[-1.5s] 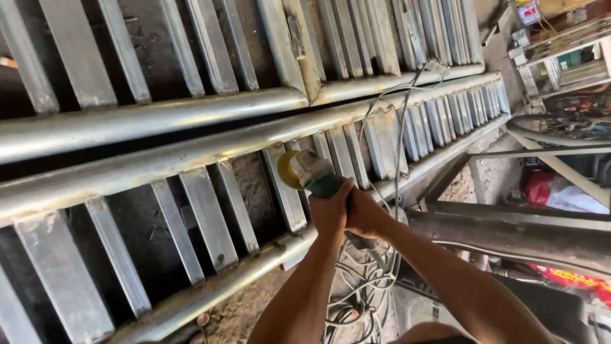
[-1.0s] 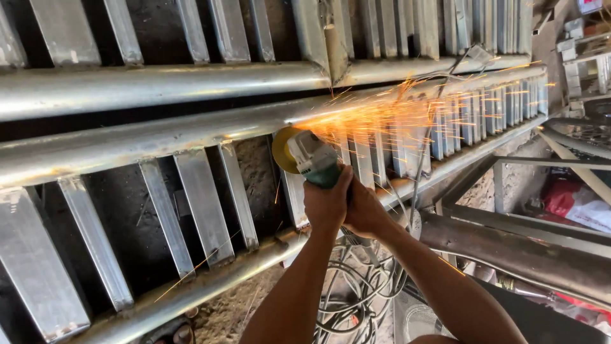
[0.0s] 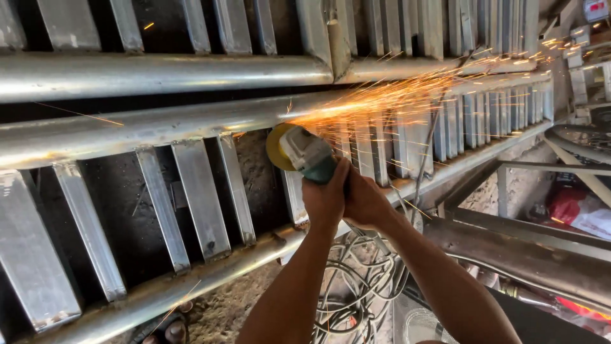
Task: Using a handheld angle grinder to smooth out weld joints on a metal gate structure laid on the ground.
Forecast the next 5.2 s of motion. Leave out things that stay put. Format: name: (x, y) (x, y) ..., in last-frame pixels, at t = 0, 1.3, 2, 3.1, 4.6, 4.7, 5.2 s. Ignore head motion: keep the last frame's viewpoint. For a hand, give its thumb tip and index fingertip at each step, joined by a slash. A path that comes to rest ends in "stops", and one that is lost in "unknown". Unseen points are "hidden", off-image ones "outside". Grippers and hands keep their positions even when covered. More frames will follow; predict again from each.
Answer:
green angle grinder with yellow disc: (319, 166) (328, 163) (315, 171) (331, 163) (320, 167) (321, 169) (332, 168)
left hand: (352, 155)/(325, 169) (361, 162)/(332, 173) (348, 165)/(318, 177) (365, 161)/(331, 176) (356, 162)/(336, 176) (360, 164)/(339, 177) (367, 165)/(340, 174)
right hand: (328, 204)/(333, 176) (338, 203)/(342, 175) (325, 209)/(327, 176) (335, 202)/(342, 176) (329, 208)/(337, 183) (326, 210)/(336, 188) (340, 208)/(349, 186)

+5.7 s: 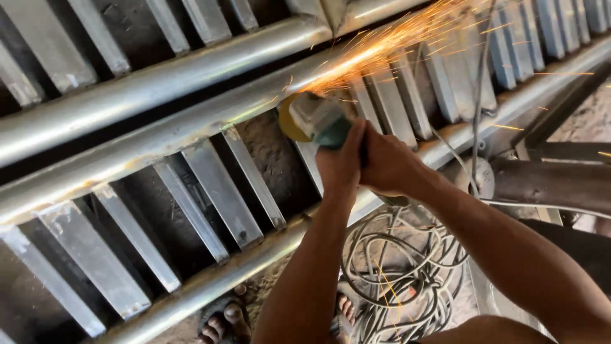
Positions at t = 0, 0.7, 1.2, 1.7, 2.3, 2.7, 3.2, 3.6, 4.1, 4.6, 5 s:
green angle grinder with yellow disc: (333, 133) (335, 142) (333, 127) (333, 129) (329, 121) (333, 114) (325, 120) (320, 121) (347, 130) (432, 138) (426, 112)
left hand: (364, 121)/(359, 138) (373, 127)/(347, 149) (364, 112)/(340, 137) (365, 113)/(348, 140) (359, 102)/(343, 127) (367, 100)/(360, 122) (355, 102)/(351, 121) (356, 101)/(350, 127) (387, 120)/(378, 140) (518, 124)/(431, 136) (504, 87)/(428, 113)
right hand: (352, 171)/(362, 145) (351, 181)/(358, 151) (356, 168)/(361, 140) (350, 172)/(359, 138) (347, 168)/(356, 138) (353, 166)/(363, 135) (349, 168)/(354, 138) (340, 172)/(350, 141) (366, 182)/(376, 148) (434, 198)/(450, 163) (434, 178)/(447, 131)

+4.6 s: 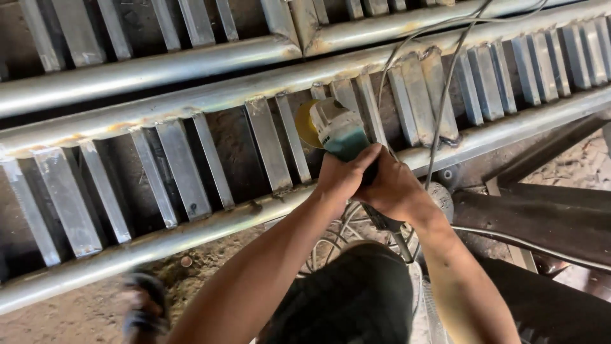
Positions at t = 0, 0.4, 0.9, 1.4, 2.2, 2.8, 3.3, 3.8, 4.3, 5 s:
green angle grinder with yellow disc: (347, 143) (338, 119) (356, 104) (320, 127) (310, 126) (305, 121) (308, 124) (308, 123) (306, 121) (312, 123)
left hand: (397, 133)/(359, 147) (385, 102)/(352, 125) (401, 96)/(379, 110) (350, 115)/(331, 134) (337, 116)/(318, 140) (329, 108)/(312, 136) (335, 112)/(321, 138) (331, 111)/(318, 136) (327, 106)/(313, 135) (336, 112)/(317, 138)
right hand: (343, 195)/(368, 171) (338, 174)/(364, 141) (360, 153)/(384, 126) (322, 163)/(336, 151) (314, 160)/(326, 148) (309, 150)/(319, 138) (313, 153)/(323, 143) (315, 158)/(327, 145) (309, 152)/(319, 138) (319, 156)/(327, 143)

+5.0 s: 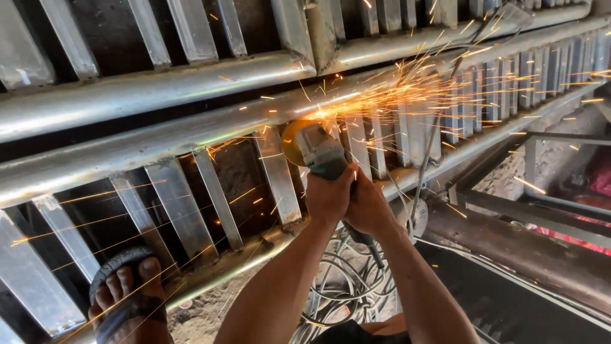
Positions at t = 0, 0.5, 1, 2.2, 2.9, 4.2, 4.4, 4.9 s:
left hand: (364, 164)/(329, 173) (363, 170)/(334, 174) (362, 170)/(339, 176) (375, 177)/(344, 178) (365, 166)/(333, 173) (359, 163)/(324, 176) (361, 167)/(324, 177) (362, 160)/(327, 174)

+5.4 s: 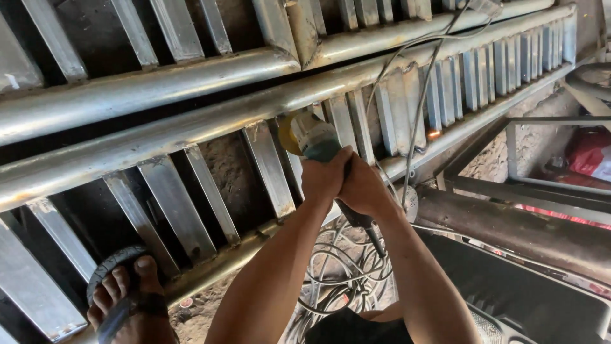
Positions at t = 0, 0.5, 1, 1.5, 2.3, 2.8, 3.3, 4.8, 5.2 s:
left hand: (357, 145)/(322, 161) (355, 151)/(321, 163) (354, 151)/(323, 163) (355, 150)/(322, 163) (349, 150)/(331, 163) (354, 145)/(326, 161) (348, 145)/(337, 159) (350, 146)/(324, 163) (350, 148)/(320, 166)
right hand: (330, 190)/(339, 171) (332, 186)/(342, 169) (328, 184)/(336, 168) (328, 186)/(338, 169) (329, 183)/(333, 166) (336, 185)/(340, 167) (337, 179)/(343, 165) (330, 192)/(340, 173) (329, 189)/(336, 173)

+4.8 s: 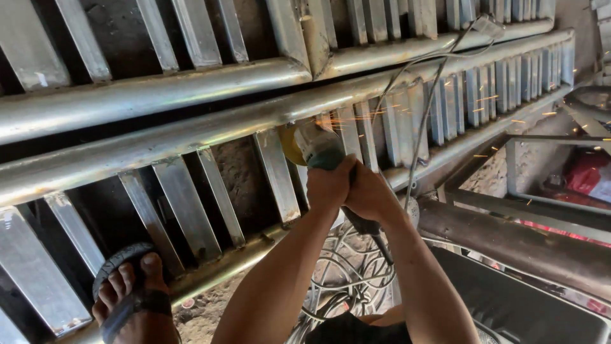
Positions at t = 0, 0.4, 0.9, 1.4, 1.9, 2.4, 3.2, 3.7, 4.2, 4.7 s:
green angle grinder with yellow disc: (327, 157) (326, 162) (347, 163) (380, 183) (359, 163) (356, 151) (351, 148) (359, 144) (352, 143) (351, 142)
left hand: (357, 155)/(330, 170) (357, 157)/(326, 173) (382, 164)/(357, 175) (423, 194)/(378, 182) (396, 175)/(351, 169) (392, 160)/(352, 161) (384, 158)/(351, 164) (391, 153)/(358, 161) (385, 154)/(348, 161) (382, 153)/(347, 159)
right hand: (336, 199)/(345, 181) (335, 196)/(342, 181) (351, 205)/(363, 186) (373, 222)/(387, 198) (351, 202)/(366, 184) (346, 184)/(359, 171) (343, 183)/(359, 171) (351, 177)/(361, 169) (343, 177)/(358, 165) (346, 177)/(358, 163)

